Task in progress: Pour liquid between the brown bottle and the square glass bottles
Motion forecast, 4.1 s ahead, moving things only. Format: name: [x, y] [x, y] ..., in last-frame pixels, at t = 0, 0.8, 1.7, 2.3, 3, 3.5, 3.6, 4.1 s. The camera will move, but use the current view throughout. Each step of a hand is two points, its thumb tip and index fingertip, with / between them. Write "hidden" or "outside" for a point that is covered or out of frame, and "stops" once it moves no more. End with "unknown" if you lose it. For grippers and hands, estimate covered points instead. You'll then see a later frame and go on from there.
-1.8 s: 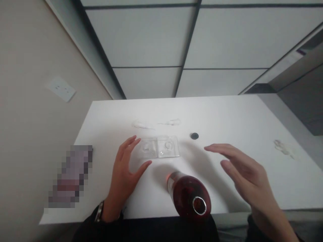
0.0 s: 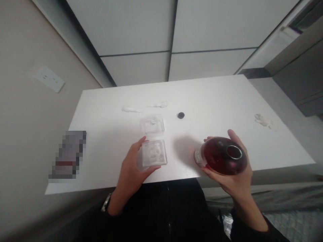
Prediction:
brown bottle: [221, 155] [189, 151] [183, 149] stops
square clear glass bottle: [153, 153] [160, 152] stops
left hand: [157, 162]/[143, 138] [164, 164]/[153, 138] stops
right hand: [198, 163]/[224, 133] [185, 159]/[181, 135] [186, 157]/[173, 131] [186, 153]/[176, 135] [188, 151]/[169, 130] stops

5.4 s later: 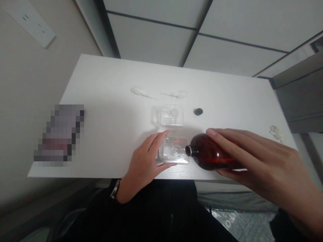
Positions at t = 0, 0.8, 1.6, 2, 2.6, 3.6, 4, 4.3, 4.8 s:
brown bottle: [219, 152] [219, 150] [220, 150] [221, 151] [221, 151] [225, 152] [227, 152] [228, 151] [231, 151]
right hand: [221, 156]/[209, 128] [220, 154]/[208, 127] [224, 154]/[210, 128] [220, 155]/[209, 127] [221, 155]/[208, 128] [227, 152]/[210, 128] [229, 155]/[212, 129] [233, 156]/[213, 129] [232, 158]/[216, 130]

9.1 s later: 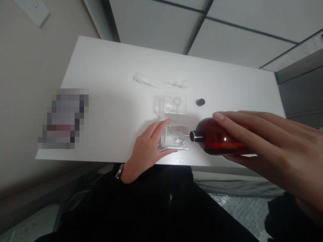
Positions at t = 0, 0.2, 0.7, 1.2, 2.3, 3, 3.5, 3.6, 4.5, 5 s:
brown bottle: [227, 136] [227, 135] [227, 135] [228, 135] [232, 135] [243, 145] [254, 157] [253, 158] [273, 156] [234, 144]
square clear glass bottle: [176, 137] [176, 137] [176, 137] [176, 137] [176, 137] [174, 141] [144, 120] [142, 113] stops
square clear glass bottle: [175, 104] [175, 104] [175, 104] [175, 104] [175, 104] [175, 104] [175, 104] [175, 104] [173, 118] [173, 133]
left hand: [177, 150]/[172, 120] [176, 150]/[172, 121] [177, 150]/[173, 121] [176, 150]/[173, 121] [176, 150]/[172, 119] [172, 150]/[166, 125] [146, 123]/[138, 98] [144, 118]/[137, 94] [176, 124]/[184, 101] [175, 142]/[174, 113]
right hand: [230, 146]/[213, 115] [230, 144]/[212, 115] [232, 143]/[214, 116] [234, 143]/[214, 115] [237, 144]/[217, 115] [223, 148]/[255, 114] [233, 162]/[270, 130] [234, 163]/[271, 131] [263, 163]/[284, 128] [215, 155]/[241, 128]

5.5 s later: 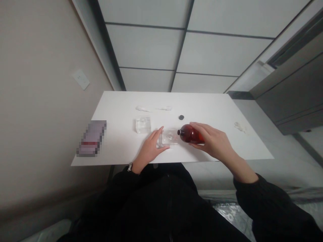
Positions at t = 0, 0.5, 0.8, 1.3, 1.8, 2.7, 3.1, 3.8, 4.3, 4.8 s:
right hand: [190, 140]/[188, 125] [189, 138]/[183, 123] [191, 138]/[182, 123] [192, 137]/[181, 123] [192, 136]/[181, 123] [193, 134]/[181, 124] stops

